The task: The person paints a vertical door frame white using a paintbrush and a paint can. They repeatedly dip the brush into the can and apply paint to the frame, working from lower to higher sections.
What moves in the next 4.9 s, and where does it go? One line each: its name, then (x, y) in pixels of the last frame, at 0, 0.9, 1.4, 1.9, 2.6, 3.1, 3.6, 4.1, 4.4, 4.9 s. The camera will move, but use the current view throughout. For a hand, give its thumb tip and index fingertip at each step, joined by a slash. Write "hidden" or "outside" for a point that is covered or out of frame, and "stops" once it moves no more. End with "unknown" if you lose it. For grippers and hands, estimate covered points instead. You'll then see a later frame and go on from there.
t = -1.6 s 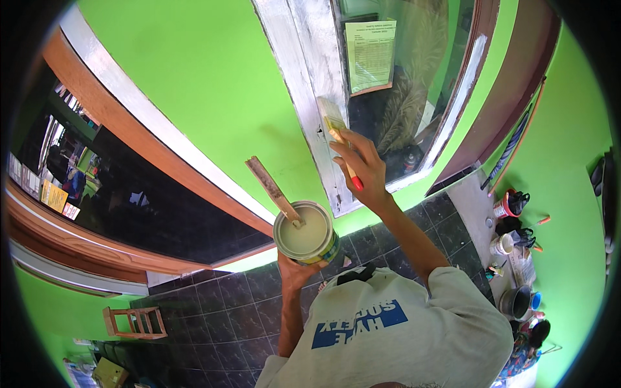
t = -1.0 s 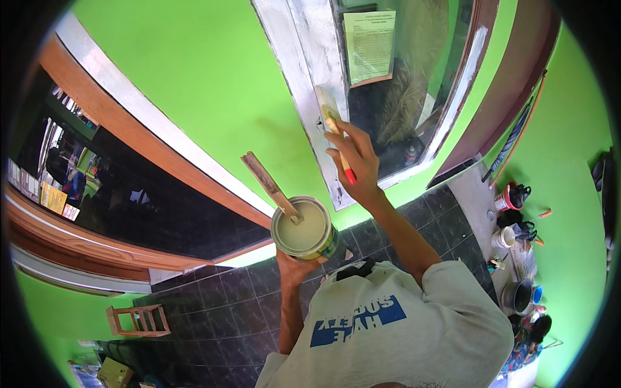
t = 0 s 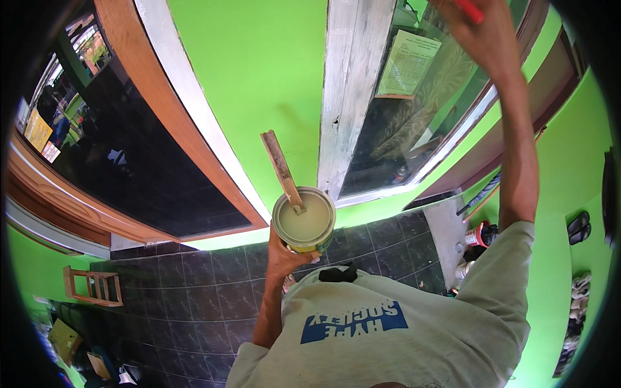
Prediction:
paintbrush with red-tipped wooden handle: (462, 5) (428, 16) (397, 74) (426, 39) (378, 93) (375, 99) (357, 152) (348, 189) (359, 152) (347, 199)
right hand: outside (410, 14)/outside (393, 76)/(392, 66) (428, 37)/(426, 30) (377, 114)/(369, 92) (375, 110)/(367, 91) (362, 173)/(352, 161) (353, 203)/(345, 194) (366, 168)/(355, 158) (351, 212)/(346, 205)

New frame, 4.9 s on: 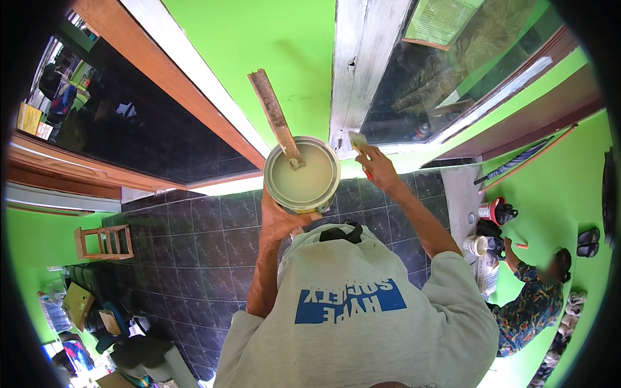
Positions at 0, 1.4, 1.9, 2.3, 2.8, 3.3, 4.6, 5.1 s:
paintbrush with red-tipped wooden handle: (361, 151) (360, 138) (360, 141) (376, 148) (378, 137) (380, 126) (388, 143) (403, 129)
right hand: (365, 166)/(359, 158) (359, 146)/(355, 138) (357, 150)/(355, 142) (367, 155)/(367, 148) (365, 142)/(371, 137) (370, 130)/(374, 126) (398, 152)/(394, 146) (414, 133)/(411, 128)

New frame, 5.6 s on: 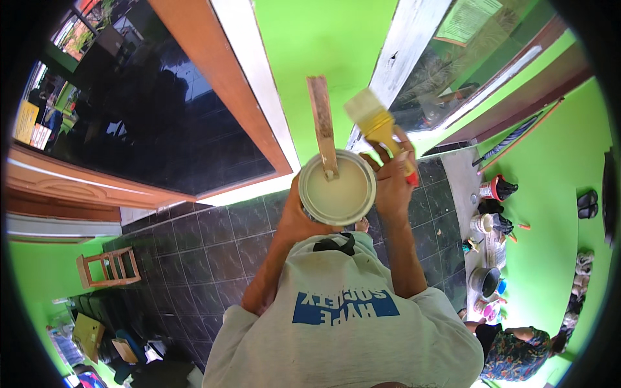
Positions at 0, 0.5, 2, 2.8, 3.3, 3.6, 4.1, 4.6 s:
paintbrush with red-tipped wooden handle: (379, 130) (369, 173) (394, 161) (389, 117) (386, 105) (401, 95) (501, 104) (427, 119)
open paint can with wooden stir stick: (337, 188) (367, 225) (392, 208) (394, 167) (392, 157) (392, 152) (379, 149) (386, 152)
left hand: (344, 230)/(317, 166) (358, 260)/(352, 193) (370, 214)/(377, 201) (357, 167)/(384, 156) (344, 154)/(381, 141) (341, 147)/(377, 133) (332, 149)/(363, 132) (338, 145)/(369, 133)
right hand: (405, 150)/(392, 129) (399, 190)/(382, 172) (418, 171)/(398, 163) (415, 118)/(393, 110) (415, 107)/(395, 99) (423, 105)/(411, 92) (525, 99)/(521, 86) (420, 126)/(419, 109)

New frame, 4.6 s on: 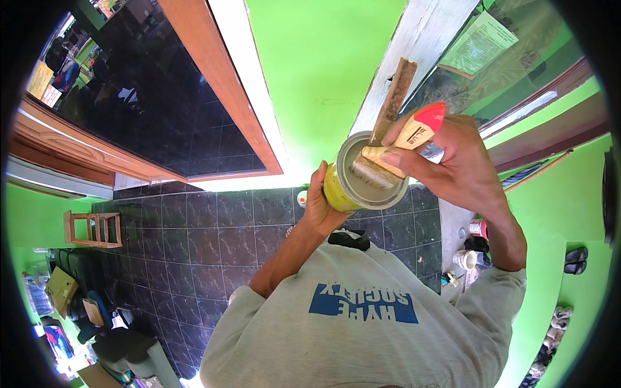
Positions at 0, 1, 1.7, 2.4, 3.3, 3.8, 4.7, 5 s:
paintbrush with red-tipped wooden handle: (396, 150) (424, 155) hidden hidden hidden hidden hidden hidden
open paint can with wooden stir stick: (366, 174) (357, 167) (351, 178) (338, 177) stops
left hand: (320, 159)/(354, 152) (316, 164)/(351, 154) (316, 177)/(349, 159) (310, 185)/(340, 164) (306, 178)/(334, 157) stops
right hand: (386, 157)/(391, 139) (445, 140)/(425, 142) unknown

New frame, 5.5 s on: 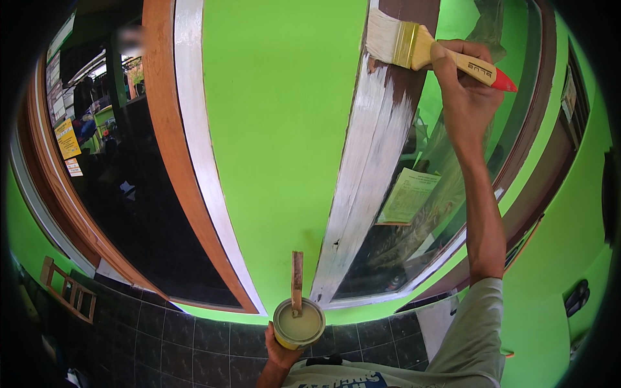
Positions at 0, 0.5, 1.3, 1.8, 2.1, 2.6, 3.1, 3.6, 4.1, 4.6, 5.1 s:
paintbrush with red-tipped wooden handle: (433, 52) (423, 86) outside outside outside outside (450, 2) (446, 32) (449, 62) (446, 83) (439, 90)
right hand: (434, 49)/(439, 45) (429, 84)/(435, 78) outside outside outside outside outside (455, 33)/(454, 28) (456, 63)/(457, 58) (455, 87)/(456, 80) (453, 96)/(453, 87)

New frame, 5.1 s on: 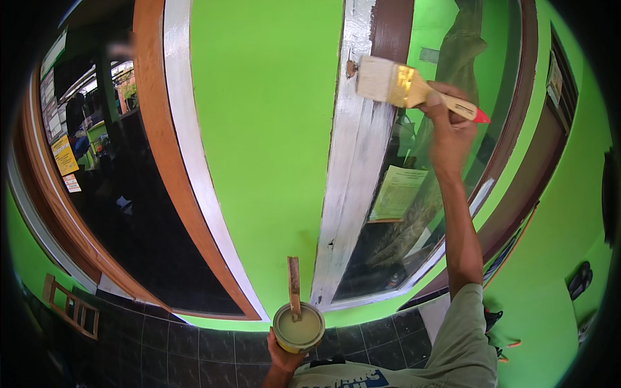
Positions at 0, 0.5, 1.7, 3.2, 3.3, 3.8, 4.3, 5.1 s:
paintbrush with red-tipped wooden handle: (419, 89) (421, 43) (429, 8) (406, 29) outside (393, 15) (417, 32) (433, 61)
right hand: (433, 94)/(433, 85) (435, 47)/(429, 41) (444, 8)/(436, 5) (415, 33)/(393, 7) (423, 6)/outside (405, 26)/(382, 0) (414, 55)/(393, 21) (443, 65)/(441, 49)

